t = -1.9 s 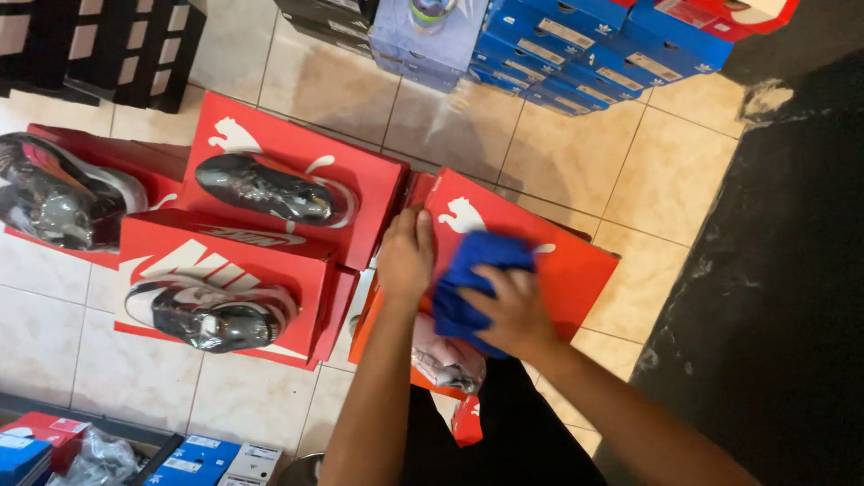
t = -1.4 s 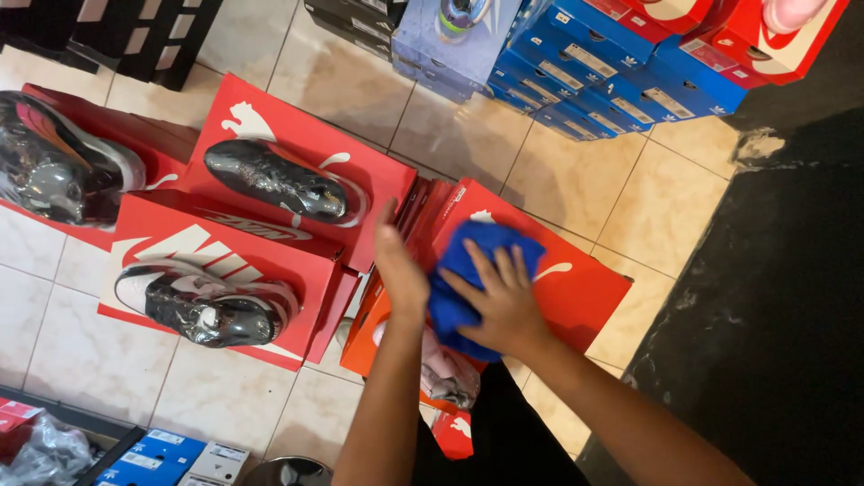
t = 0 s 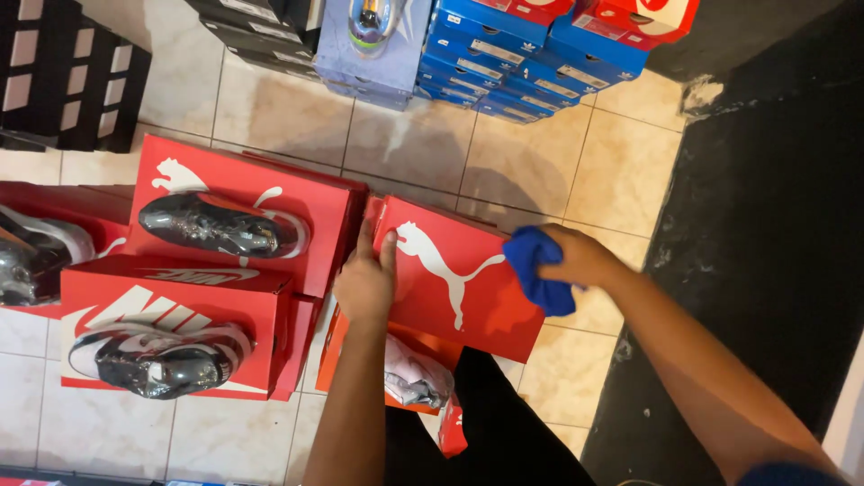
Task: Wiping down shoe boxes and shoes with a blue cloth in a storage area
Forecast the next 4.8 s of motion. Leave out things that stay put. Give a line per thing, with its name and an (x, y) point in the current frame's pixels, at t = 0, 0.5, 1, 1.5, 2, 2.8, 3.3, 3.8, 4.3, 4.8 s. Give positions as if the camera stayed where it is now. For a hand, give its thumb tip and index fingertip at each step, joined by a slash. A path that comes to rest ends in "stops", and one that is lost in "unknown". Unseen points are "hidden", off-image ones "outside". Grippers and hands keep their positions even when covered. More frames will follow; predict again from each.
blue cloth: (537, 269) (459, 292) (434, 278) (474, 289) (530, 291) (462, 397) (452, 334) (399, 325) (350, 302) (349, 277)
red Puma shoe box: (459, 277) (469, 281) (463, 277) (470, 276) (464, 278) (465, 300) (456, 299) stops
left hand: (393, 233)/(370, 225) (380, 229)/(378, 218) (377, 229)/(378, 224) (401, 233)/(376, 226) (410, 232)/(382, 225) (475, 440)/(442, 375) (475, 329)/(463, 322) (425, 316)/(415, 307) (365, 297)/(345, 289) (372, 260)/(355, 254)
right hand: (530, 270)/(525, 232) (440, 342)/(422, 284) (401, 321)/(413, 269) (442, 328)/(454, 266) (529, 286)/(543, 272) (484, 404)/(448, 395) (457, 280)/(464, 220) (457, 279)/(466, 216) (455, 283)/(463, 220) (450, 286)/(462, 223)

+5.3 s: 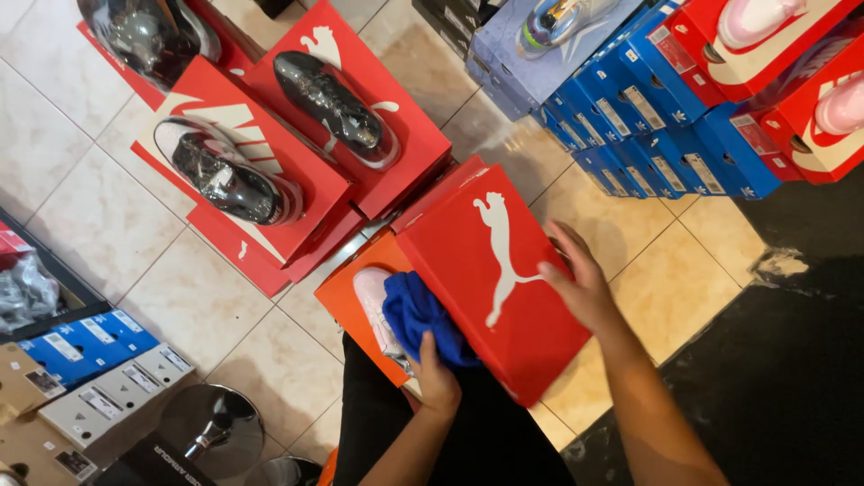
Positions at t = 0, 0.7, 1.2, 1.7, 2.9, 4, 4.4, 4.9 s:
blue cloth: (423, 320) (626, 220) (626, 232) (607, 204) (353, 312) outside (388, 471) (358, 453)
red Puma shoe box: (499, 283) (557, 227) (547, 234) (547, 234) (488, 281) outside (447, 478) (424, 456)
left hand: (429, 334)/(420, 321) (624, 281)/(653, 246) (617, 262)/(643, 252) (599, 231)/(624, 218) (367, 271)/(377, 286) outside/(441, 465) (408, 463)/(407, 439) (384, 444)/(376, 436)
right hand: (542, 263)/(549, 222) (702, 269)/(671, 236) (672, 306)/(652, 277) (681, 312)/(661, 283) (550, 325)/(595, 310) outside outside (451, 477)/(463, 481)

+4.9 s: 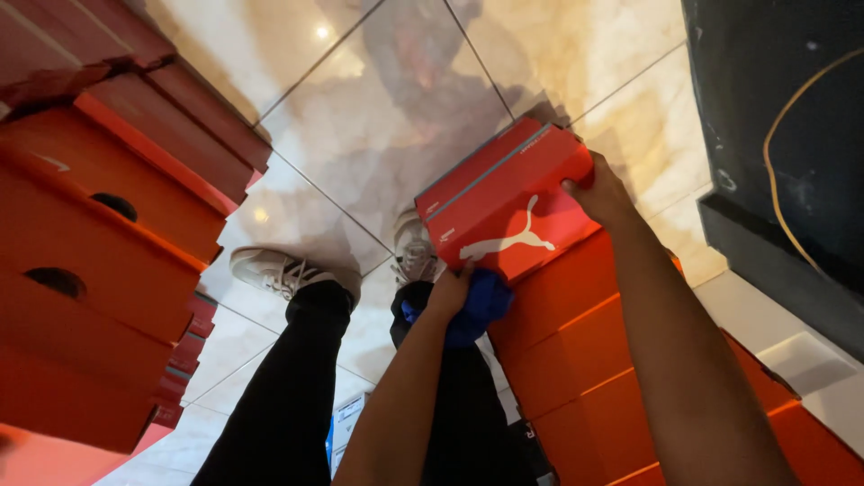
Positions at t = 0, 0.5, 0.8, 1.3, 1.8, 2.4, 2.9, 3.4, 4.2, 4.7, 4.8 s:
blue cloth: (470, 305) (465, 308) (445, 318) outside outside outside outside hidden outside hidden hidden
red Puma shoe box: (510, 213) (512, 219) (509, 235) (272, 325) stops
red Puma shoe box: (88, 455) (88, 455) (88, 455) (88, 455) (55, 434) (74, 474) outside hidden hidden hidden hidden
left hand: (472, 264)/(465, 265) (469, 267)/(464, 273) (458, 275)/(447, 287) outside/(258, 476) outside outside outside unknown
right hand: (558, 182)/(583, 151) (556, 191)/(579, 165) (554, 197)/(588, 163) (309, 415)/(297, 382) (104, 427)/(127, 370) outside/(90, 434) outside unknown

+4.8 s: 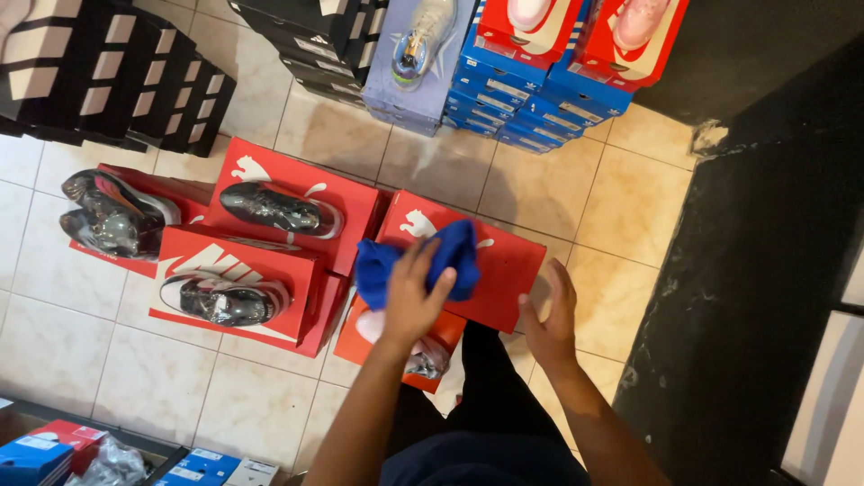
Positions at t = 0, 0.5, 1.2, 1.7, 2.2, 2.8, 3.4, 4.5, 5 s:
blue cloth: (419, 266) (437, 264) (432, 253) (418, 232) (434, 230) (482, 241) (490, 282) (494, 302) (497, 330)
left hand: (444, 265)/(429, 237) (391, 213)/(391, 201) (389, 215)/(388, 207) (365, 217)/(357, 199) (413, 222)/(391, 209) (402, 212)/(386, 213) (394, 212)/(390, 212) (411, 213)/(387, 213) (414, 212)/(389, 214)
right hand: (520, 296)/(545, 263) (422, 292)/(414, 262) (425, 276)/(399, 241) (400, 261)/(381, 230) (431, 227)/(441, 191) (477, 236)/(486, 218) (473, 305)/(467, 261) (502, 299)/(516, 296) (496, 332)/(509, 321)

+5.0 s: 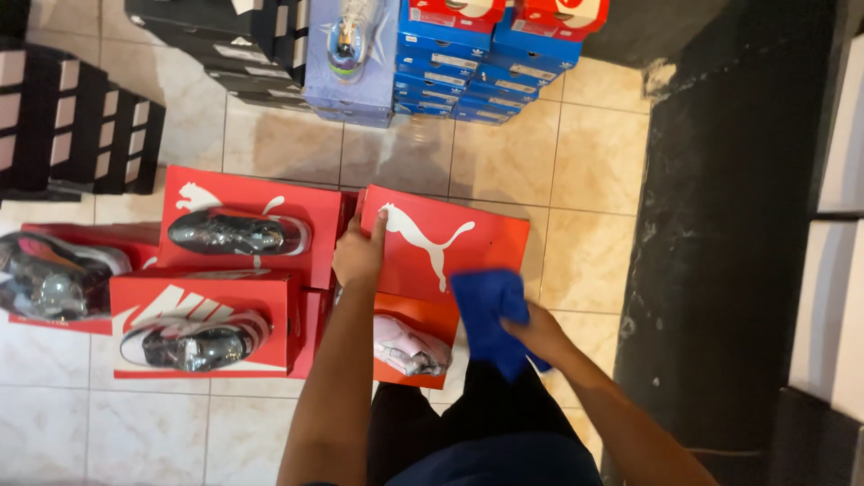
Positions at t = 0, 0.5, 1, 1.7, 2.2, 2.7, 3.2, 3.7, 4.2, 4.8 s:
blue cloth: (495, 317) (465, 307) (464, 314) (421, 309) (367, 223) (370, 286) (352, 282) (469, 321) (452, 304) (449, 288)
red Puma shoe box: (443, 250) (438, 254) (428, 260) (432, 262) (441, 262) (436, 254) (435, 267) (430, 264) (438, 254) (464, 277)
left hand: (386, 214)/(360, 221) (473, 288)/(444, 269) (428, 306)/(423, 305) (400, 296)/(393, 298) (364, 184)/(364, 201) (415, 293)/(384, 290) (343, 298)/(335, 305) (459, 319)/(453, 306) (436, 312)/(434, 307) (443, 288)/(424, 283)
right hand: (495, 320)/(505, 306) (472, 298)/(454, 278) (433, 262)/(429, 206) (431, 256)/(428, 202) (431, 259)/(429, 203) (430, 258)/(428, 202) (433, 260)/(433, 205) (428, 258)/(430, 204) (442, 256)/(429, 196) (455, 230)/(426, 205)

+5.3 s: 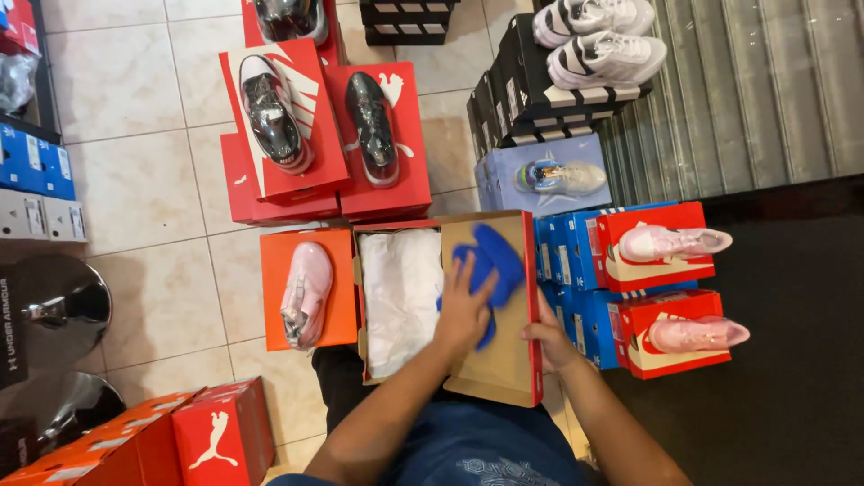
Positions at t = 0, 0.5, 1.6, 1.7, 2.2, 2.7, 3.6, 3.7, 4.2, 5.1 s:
blue cloth: (486, 277) (490, 281) (489, 341) (485, 324) (495, 336) (500, 332) (332, 364) (302, 363) (347, 270) (330, 265)
red Puma shoe box: (445, 304) (449, 304) (447, 301) (447, 298) (450, 300) (453, 299) (380, 299) (380, 296) (402, 294) (371, 347)
left hand: (483, 307)/(494, 273) (507, 301)/(505, 276) (491, 367)/(514, 340) (486, 348)/(504, 319) (491, 361)/(512, 329) (502, 357)/(520, 325) (322, 372)/(341, 349) (286, 375)/(306, 348) (338, 278)/(357, 241) (350, 289)/(354, 265)
right hand: (518, 340)/(523, 278) (527, 333)/(519, 272) (534, 325)/(519, 271) (532, 326)/(518, 271) (533, 326)/(517, 278) (538, 328)/(521, 281) (376, 326)/(410, 271) (358, 322)/(403, 276) (358, 330)/(392, 295) (389, 398)/(403, 406)

